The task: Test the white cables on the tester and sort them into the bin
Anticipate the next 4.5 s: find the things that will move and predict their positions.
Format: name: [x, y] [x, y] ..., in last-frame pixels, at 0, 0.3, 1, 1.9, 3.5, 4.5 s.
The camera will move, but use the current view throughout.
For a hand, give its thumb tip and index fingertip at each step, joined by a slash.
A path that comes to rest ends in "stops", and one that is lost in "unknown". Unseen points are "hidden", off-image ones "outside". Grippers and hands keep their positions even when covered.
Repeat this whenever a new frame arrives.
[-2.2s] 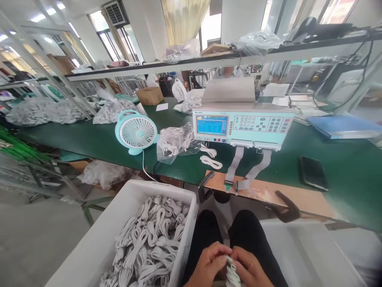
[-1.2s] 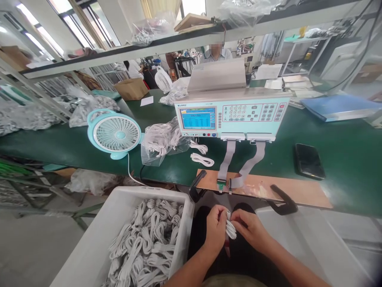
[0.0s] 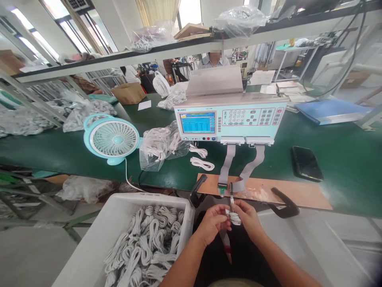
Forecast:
coiled white cable: [235, 218] [234, 217] [232, 214] [230, 214] hidden [262, 240]
coiled white cable: hidden hidden hidden hidden [155, 220] [245, 248]
coiled white cable: hidden hidden hidden hidden [143, 220] [226, 242]
left hand: [228, 217]/[229, 209] [228, 210]/[226, 211] [224, 200]/[225, 208] [169, 221]/[171, 212] [147, 217]/[142, 222] [230, 212]/[231, 222]
right hand: [232, 204]/[232, 208] [232, 203]/[232, 208] [231, 202]/[231, 205] [231, 202]/[231, 199] unknown

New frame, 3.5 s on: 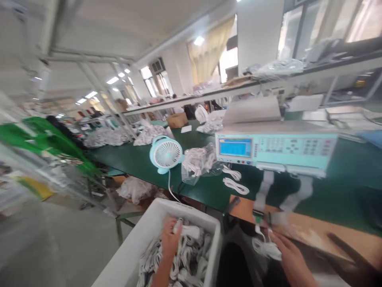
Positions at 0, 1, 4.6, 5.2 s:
coiled white cable: [190, 232] outside hidden hidden
coiled white cable: [181, 229] [266, 286] hidden hidden
left hand: [184, 227]/[180, 231] [271, 249]/[273, 264] unknown

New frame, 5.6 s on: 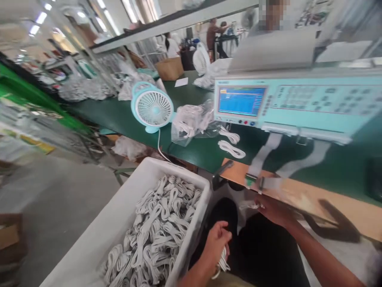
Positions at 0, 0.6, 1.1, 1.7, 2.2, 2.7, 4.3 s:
coiled white cable: [249, 206] [274, 253] [253, 249] [247, 249] [255, 241] [258, 214] [258, 209]
coiled white cable: [223, 258] [237, 266] [233, 265] [235, 256] [241, 249] [236, 223] [242, 214]
left hand: [231, 231]/[228, 224] [261, 271]/[264, 253] [249, 234]/[249, 247] [251, 226]/[249, 232] [255, 222]/[254, 221] [254, 206]/[252, 201] [251, 189]/[249, 196]
right hand: [253, 204]/[257, 206] [287, 252]/[284, 250] [266, 245]/[259, 234] [260, 253]/[252, 254] [262, 229]/[256, 226] [261, 198]/[257, 203] [256, 198]/[255, 196]

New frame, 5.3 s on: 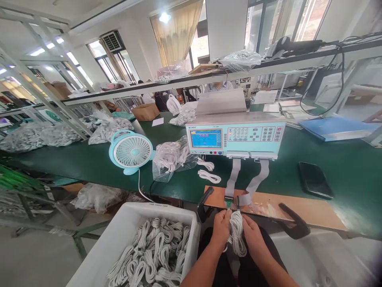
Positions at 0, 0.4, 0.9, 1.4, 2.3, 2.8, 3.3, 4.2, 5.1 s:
coiled white cable: [238, 233] [235, 238] [241, 233] [240, 232] [237, 227] [271, 255] hidden hidden hidden
coiled white cable: [227, 242] [227, 240] [227, 239] [226, 240] [232, 250] [236, 256] [252, 255] [254, 249] [242, 237]
left hand: [232, 209]/[232, 221] [232, 208]/[236, 219] [232, 210]/[230, 222] [231, 210]/[230, 222] [231, 207]/[227, 219] [231, 218]/[237, 227] [234, 225]/[239, 224] [252, 263]/[259, 261] [240, 227]/[240, 228]
right hand: [236, 217]/[235, 223] [241, 228]/[239, 235] [238, 217]/[241, 224] [236, 216]/[240, 223] [236, 213]/[236, 216] [264, 231]/[270, 243] [254, 262]/[247, 257] [254, 243]/[247, 242] [238, 217]/[237, 223]

